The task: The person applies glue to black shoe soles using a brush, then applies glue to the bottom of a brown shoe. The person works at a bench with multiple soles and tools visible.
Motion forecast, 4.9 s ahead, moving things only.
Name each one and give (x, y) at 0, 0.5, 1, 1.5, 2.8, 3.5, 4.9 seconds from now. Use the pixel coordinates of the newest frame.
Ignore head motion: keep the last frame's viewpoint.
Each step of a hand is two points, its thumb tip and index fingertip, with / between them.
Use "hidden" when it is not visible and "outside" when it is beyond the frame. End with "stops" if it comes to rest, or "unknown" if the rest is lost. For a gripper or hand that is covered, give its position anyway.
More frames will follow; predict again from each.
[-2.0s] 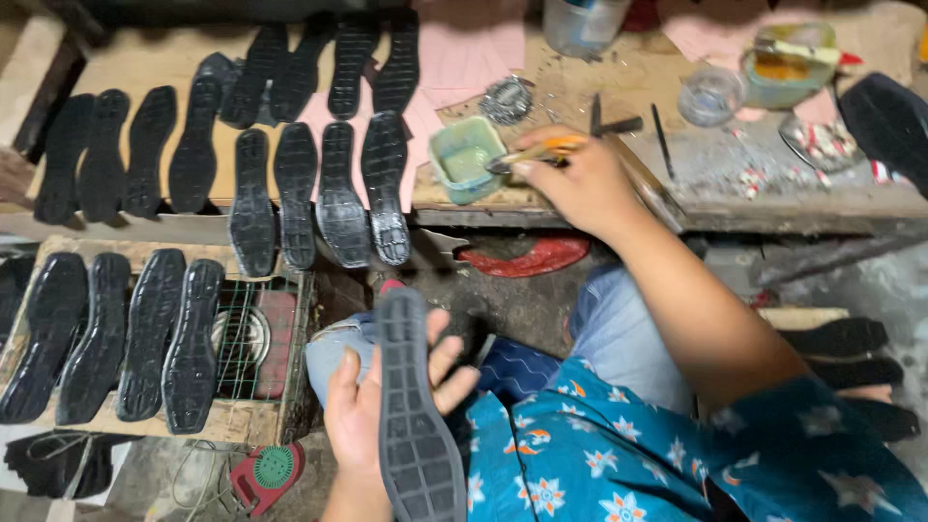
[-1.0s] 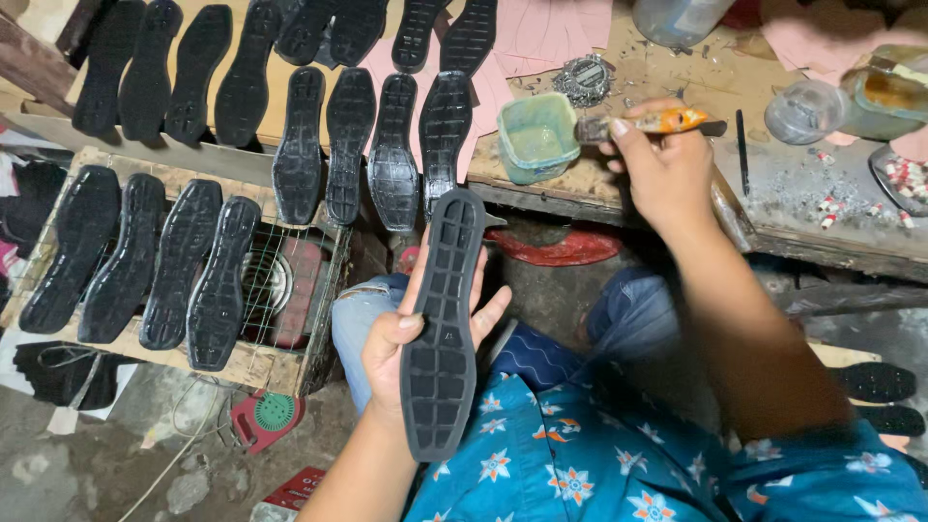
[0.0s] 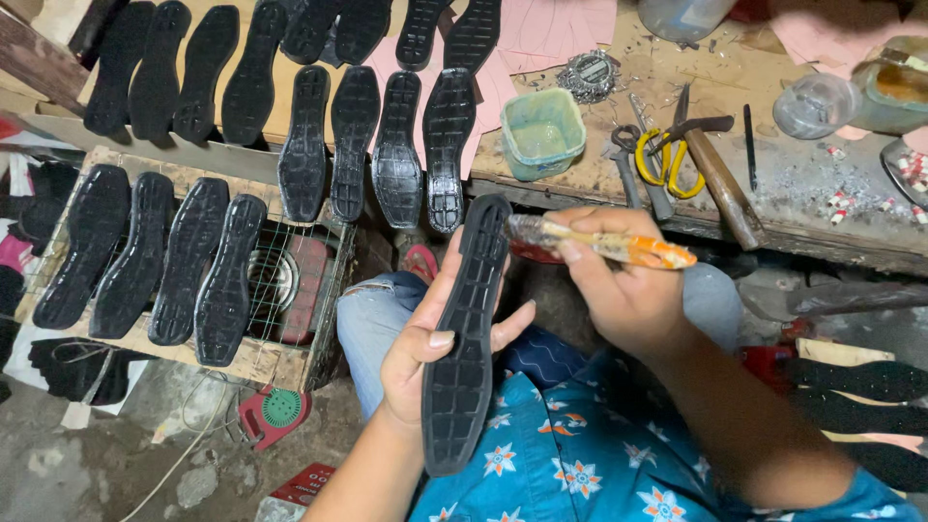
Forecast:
black shoe sole: (465, 334) (459, 354) (463, 348) (470, 348) (435, 296) (456, 305) (452, 212)
orange-handled glue brush: (600, 244) (618, 235) (605, 274) (599, 250) (613, 156) (599, 246) (600, 357)
left hand: (445, 342)/(471, 229) (428, 349)/(484, 248) (434, 339)/(486, 246) (452, 353)/(487, 249) (382, 328)/(442, 225) (406, 346)/(467, 227) (397, 253)/(456, 148)
right hand: (572, 250)/(583, 229) (590, 244)/(597, 224) (574, 277)/(579, 253) (567, 253)/(569, 237) (593, 166)/(589, 152) (563, 261)/(572, 240) (561, 362)/(554, 331)

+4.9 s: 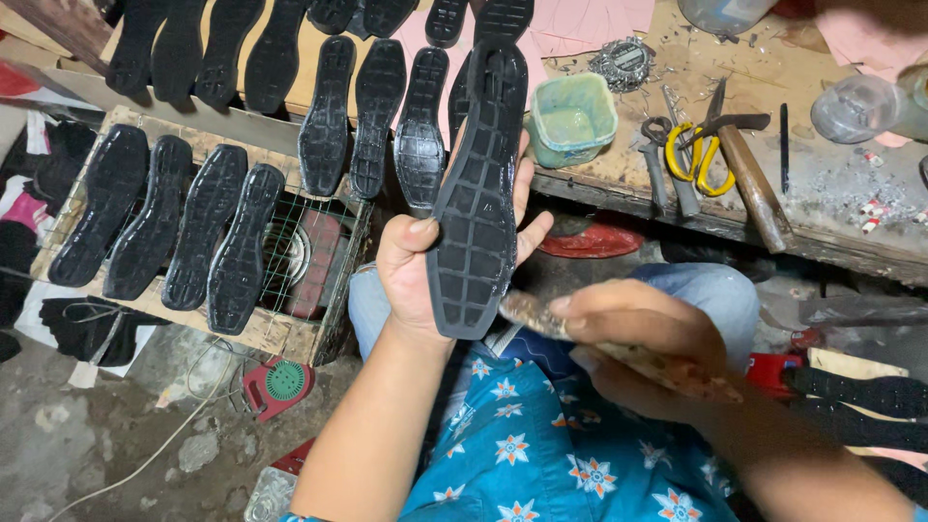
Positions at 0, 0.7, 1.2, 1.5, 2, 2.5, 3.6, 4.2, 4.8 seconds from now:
black shoe sole: (480, 191) (476, 168) (447, 213) (432, 232) (475, 221) (488, 211) (431, 240) (452, 256) (502, 249)
orange-handled glue brush: (621, 349) (604, 368) (642, 97) (584, 98) (663, 141) (589, 300) (618, 93) (666, 98) (599, 198)
left hand: (423, 229)/(488, 126) (422, 202)/(466, 100) (398, 243)/(442, 148) (376, 252)/(418, 165) (421, 206)/(457, 147) (448, 196)/(459, 131) (378, 272)/(436, 181) (357, 267)/(437, 193) (428, 256)/(477, 186)
right hand: (579, 352)/(575, 320) (568, 365)/(557, 335) (613, 117)/(625, 99) (559, 116)/(571, 93) (633, 136)/(633, 130) (540, 312)/(540, 291) (599, 110)/(614, 93) (625, 107)/(639, 102) (556, 205)/(562, 195)

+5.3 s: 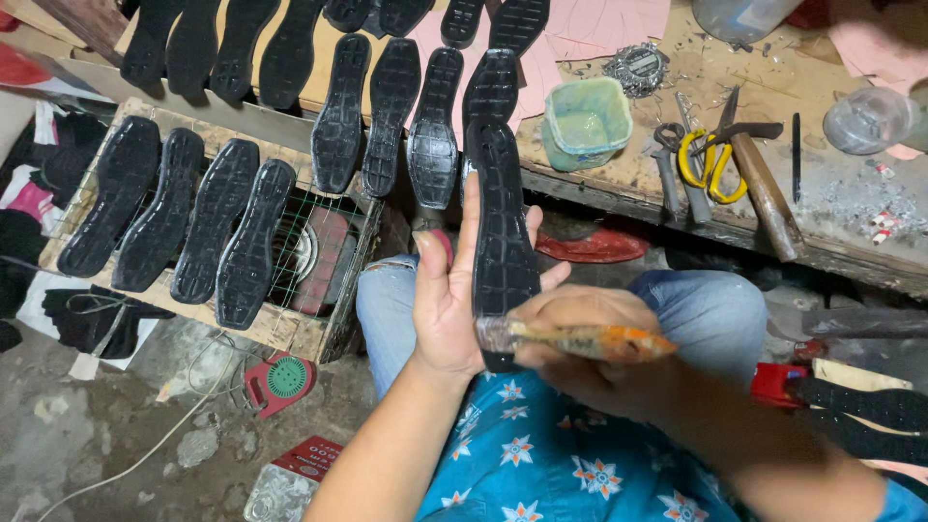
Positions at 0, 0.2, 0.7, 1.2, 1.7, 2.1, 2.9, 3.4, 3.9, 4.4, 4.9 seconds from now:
black shoe sole: (503, 244) (518, 251) (506, 272) (447, 275) (476, 270) (508, 268) (505, 272) (488, 307) (482, 300) (493, 256) (479, 199)
orange-handled glue brush: (577, 339) (603, 276) (630, 209) (600, 98) (667, 122) (609, 195) (587, 264) (635, 194) (681, 198) (579, 265) (551, 314)
left hand: (414, 237)/(480, 179) (422, 252)/(507, 192) (402, 260)/(505, 212) (331, 291)/(438, 208) (386, 285)/(462, 209) (432, 287)/(491, 207) (396, 253)/(503, 202) (368, 300)/(500, 252) (364, 303)/(490, 246) (385, 241)/(494, 197) (367, 183)/(469, 132)
right hand: (532, 350)/(537, 320) (551, 287)/(559, 265) (589, 213)/(601, 194) (578, 120)/(588, 99) (646, 117)/(641, 122) (580, 202)/(581, 192) (549, 283)/(550, 263) (607, 202)/(611, 183) (640, 205)/(647, 190) (544, 276)/(546, 256) (522, 328)/(523, 300)

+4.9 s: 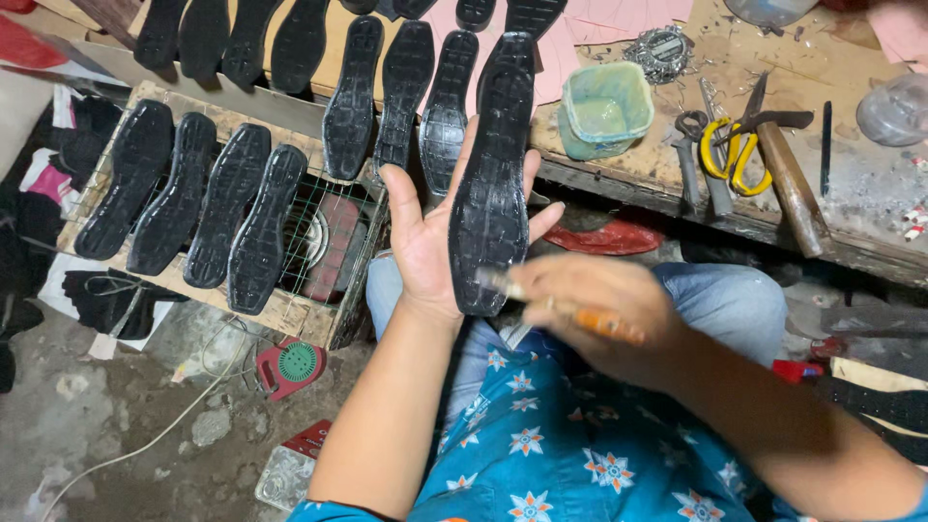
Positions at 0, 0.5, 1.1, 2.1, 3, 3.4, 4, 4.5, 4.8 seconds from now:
black shoe sole: (492, 188) (498, 200) (451, 225) (476, 258) (484, 194) (487, 185) (519, 214) (508, 267) (497, 299)
orange-handled glue brush: (563, 307) (533, 340) (694, 93) (670, 163) (581, 307) (583, 372) (569, 349) (710, 267) (563, 316)
left hand: (378, 170)/(483, 118) (384, 175)/(492, 128) (374, 206)/(439, 155) (373, 247)/(494, 206) (373, 174)/(481, 115) (382, 170)/(479, 105) (418, 186)/(518, 134) (381, 248)/(513, 186) (399, 245)/(514, 205)
right hand: (533, 321)/(534, 293) (528, 366)/(511, 331) (643, 102)/(658, 89) (635, 187)/(639, 160) (542, 330)/(537, 304) (529, 386)/(532, 348) (540, 345)/(519, 314) (634, 257)/(648, 222) (526, 326)/(524, 298)

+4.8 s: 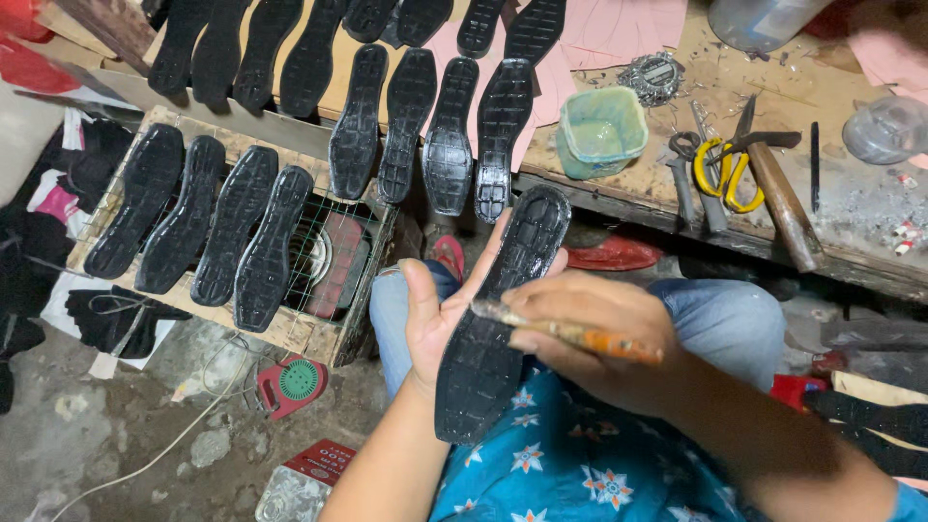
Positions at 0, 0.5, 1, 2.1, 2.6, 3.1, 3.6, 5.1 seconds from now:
black shoe sole: (500, 315) (488, 334) (479, 333) (523, 190) (594, 185) (541, 257) (587, 265) (874, 439)
orange-handled glue brush: (566, 331) (678, 210) (688, 222) (577, 329) (596, 360) (734, 181) (728, 184) (738, 184)
left hand: (403, 262)/(515, 223) (392, 282)/(517, 243) (381, 277)/(510, 240) (433, 135)/(550, 107) (502, 120)/(631, 114) (461, 207)/(547, 178) (490, 216)/(598, 202) (753, 301)/(778, 338)
right hand: (530, 340)/(527, 313) (619, 220)/(633, 194) (633, 228)/(644, 210) (530, 325)/(521, 294) (571, 359)/(583, 332) (699, 185)/(729, 164) (728, 181)/(739, 165) outside/(849, 430)

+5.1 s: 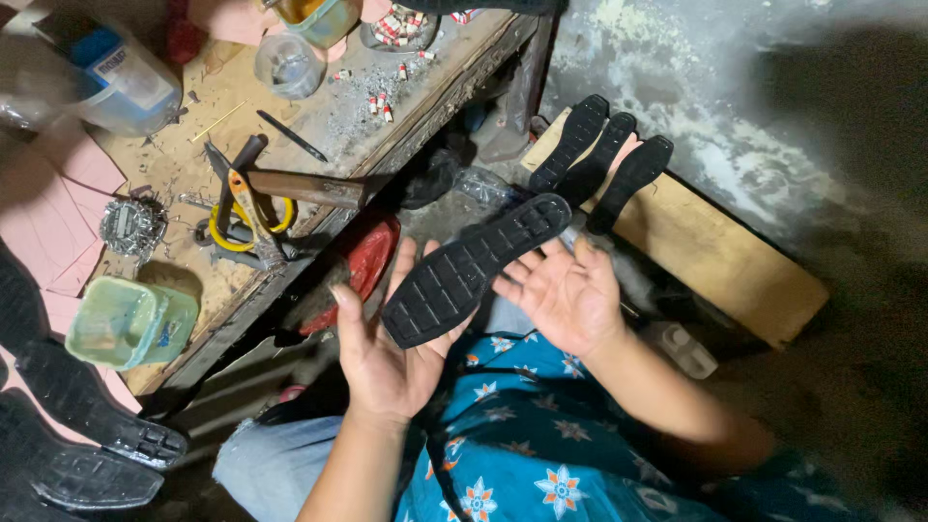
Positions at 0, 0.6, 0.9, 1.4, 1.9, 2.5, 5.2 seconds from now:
black shoe sole: (473, 267) (646, 209) (666, 211) (659, 210) (651, 224) (602, 196) hidden
left hand: (332, 290)/(417, 243) (301, 325)/(362, 298) (213, 403)/(271, 373) (197, 447)/(228, 427) (220, 491)/(220, 476) (255, 475)/(285, 464) outside
right hand: (586, 235)/(518, 222) (700, 156)/(646, 161) (706, 150)/(667, 168) (698, 146)/(678, 175) (665, 138)/(657, 143) (408, 250)/(415, 237) unknown

